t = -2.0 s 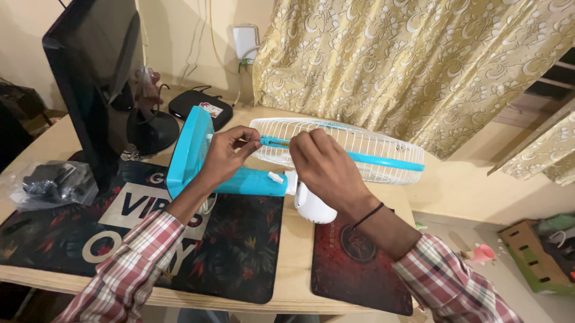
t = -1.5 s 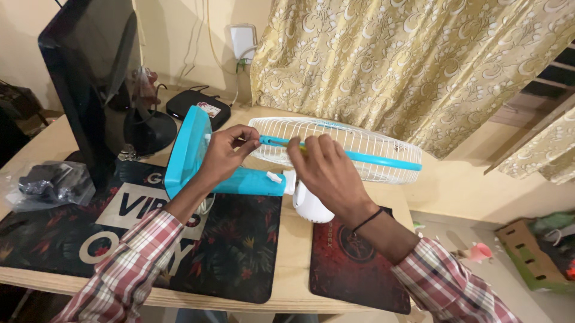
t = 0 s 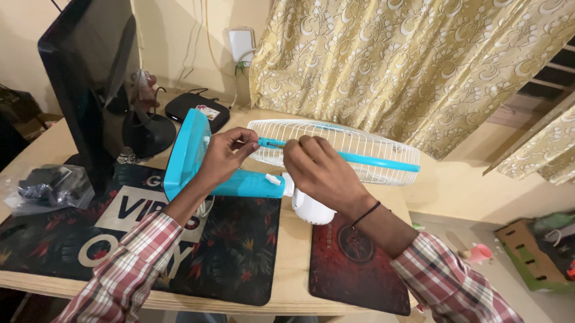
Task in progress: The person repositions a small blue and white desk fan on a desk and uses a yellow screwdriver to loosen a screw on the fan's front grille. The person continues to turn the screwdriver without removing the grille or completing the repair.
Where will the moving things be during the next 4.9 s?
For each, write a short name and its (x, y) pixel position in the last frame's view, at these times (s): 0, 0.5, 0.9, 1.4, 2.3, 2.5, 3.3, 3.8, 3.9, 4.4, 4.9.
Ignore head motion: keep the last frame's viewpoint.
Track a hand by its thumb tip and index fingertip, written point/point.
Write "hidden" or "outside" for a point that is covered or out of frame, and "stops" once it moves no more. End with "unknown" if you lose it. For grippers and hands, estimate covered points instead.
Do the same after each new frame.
yellow screwdriver: (283, 146) (291, 146) (283, 146) (292, 149) (288, 147) (286, 146) (288, 146) (292, 147) (292, 147) (297, 147) (290, 148)
right hand: (299, 163)/(293, 148) (304, 156)/(306, 149) (299, 162)/(296, 146) (309, 164)/(304, 149) (306, 165)/(302, 149) (301, 162)/(294, 143) (305, 163)/(301, 147) (299, 157)/(306, 148) (310, 160)/(308, 151) (300, 162)/(292, 145) (307, 165)/(304, 150)

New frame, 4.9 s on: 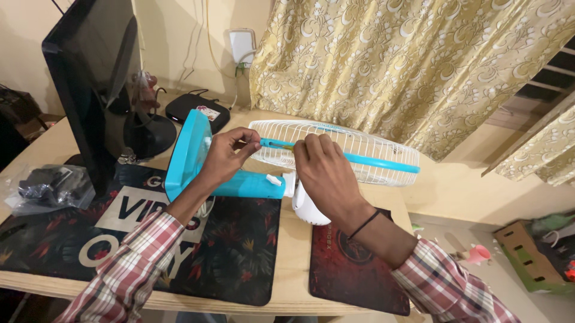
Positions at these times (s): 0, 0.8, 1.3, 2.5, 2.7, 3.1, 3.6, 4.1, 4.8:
right hand: (308, 165)/(305, 151) (308, 158)/(308, 150) (298, 163)/(292, 148) (299, 165)/(299, 145) (306, 158)/(306, 145) (300, 161)/(293, 146) (308, 161)/(306, 146) (300, 163)/(292, 145) (297, 165)/(292, 153)

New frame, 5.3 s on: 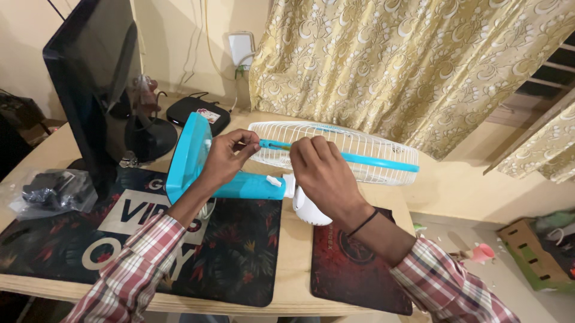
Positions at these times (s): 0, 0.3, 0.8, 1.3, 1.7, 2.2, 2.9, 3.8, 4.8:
yellow screwdriver: (287, 149) (287, 152) (287, 149) (292, 152) (286, 149) (298, 152) (294, 145) (297, 150) (301, 151)
right hand: (305, 165)/(301, 146) (299, 171)/(289, 157) (305, 163)/(301, 145) (300, 169)/(292, 149) (304, 166)/(299, 147) (304, 167)/(295, 150) (300, 161)/(292, 146) (301, 165)/(292, 146) (304, 167)/(296, 150)

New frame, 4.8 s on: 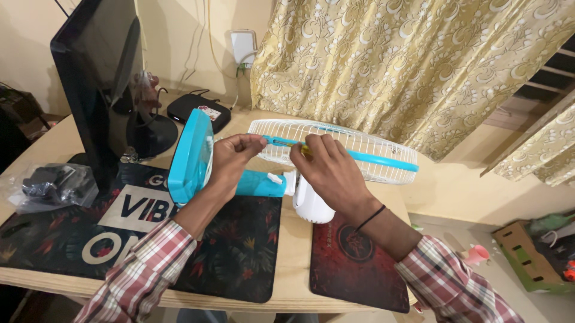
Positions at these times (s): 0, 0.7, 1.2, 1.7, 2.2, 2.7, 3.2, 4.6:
yellow screwdriver: (305, 149) (277, 157) (278, 164) (288, 158) (334, 161) (309, 148) (303, 147) (308, 147)
right hand: (307, 165)/(299, 148) (273, 148)/(275, 138) (274, 150)/(278, 143) (277, 150)/(287, 123) (306, 172)/(341, 125) (318, 162)/(318, 146) (309, 157)/(308, 142) (318, 162)/(302, 150)

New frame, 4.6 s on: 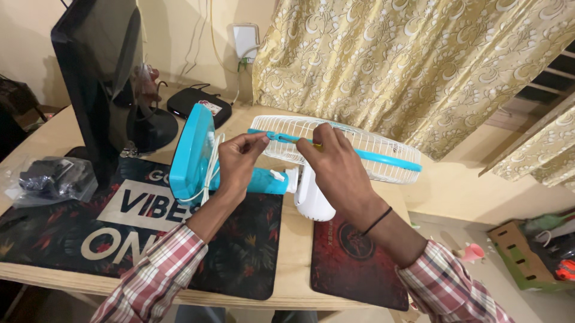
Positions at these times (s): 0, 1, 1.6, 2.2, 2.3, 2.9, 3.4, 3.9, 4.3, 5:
yellow screwdriver: (312, 145) (299, 142) (299, 141) (297, 141) (298, 142) (300, 140) (304, 142) (309, 142) (316, 142) (280, 142)
right hand: (321, 160)/(306, 147) (305, 150)/(312, 145) (306, 149)/(312, 142) (312, 154)/(305, 134) (313, 155)/(308, 136) (305, 150)/(314, 128) (307, 157)/(305, 147) (313, 155)/(306, 133) (322, 154)/(307, 135) (281, 144)/(279, 130)

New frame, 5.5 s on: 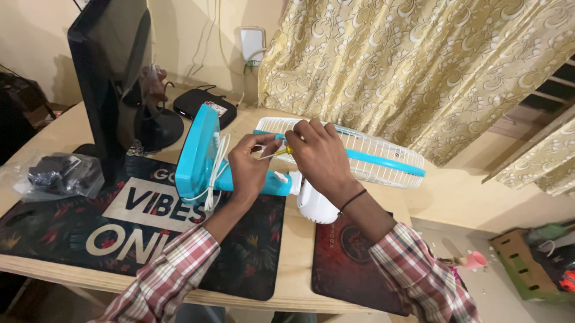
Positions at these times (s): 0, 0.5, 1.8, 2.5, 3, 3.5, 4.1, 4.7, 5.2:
yellow screwdriver: (286, 151) (296, 142) (311, 145) (313, 147) (319, 146) (318, 146) (316, 147) (321, 148) (322, 148)
right hand: (293, 146)/(290, 138) (285, 149)/(298, 115) (324, 157)/(319, 145) (336, 164)/(321, 139) (331, 153)/(324, 144) (329, 157)/(324, 144) (320, 160)/(325, 148) (317, 159)/(319, 141) (325, 161)/(316, 145)

